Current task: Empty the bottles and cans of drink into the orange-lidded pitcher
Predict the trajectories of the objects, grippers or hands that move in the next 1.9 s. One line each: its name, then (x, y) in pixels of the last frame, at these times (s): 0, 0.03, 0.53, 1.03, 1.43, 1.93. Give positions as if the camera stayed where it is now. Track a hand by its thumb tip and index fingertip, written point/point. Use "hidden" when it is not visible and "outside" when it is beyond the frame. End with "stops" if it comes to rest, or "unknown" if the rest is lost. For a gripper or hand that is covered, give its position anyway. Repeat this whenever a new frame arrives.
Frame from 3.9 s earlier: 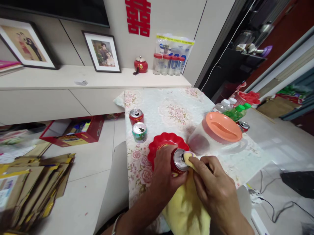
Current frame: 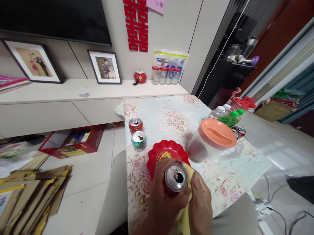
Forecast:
red drink can: (175, 180) (175, 181) (180, 192) (177, 184) (172, 178) (179, 186)
yellow cloth: (184, 206) (186, 208) (195, 215) (188, 219) (182, 213) (193, 213)
left hand: (188, 184)/(177, 164) (189, 185)/(178, 164) (201, 210)/(183, 171) (194, 198)/(182, 164) (185, 185)/(169, 162) (196, 203)/(182, 166)
right hand: (192, 171)/(177, 166) (194, 172)/(178, 166) (181, 158)/(177, 169) (183, 166)/(175, 170) (187, 164)/(174, 168) (190, 158)/(177, 162)

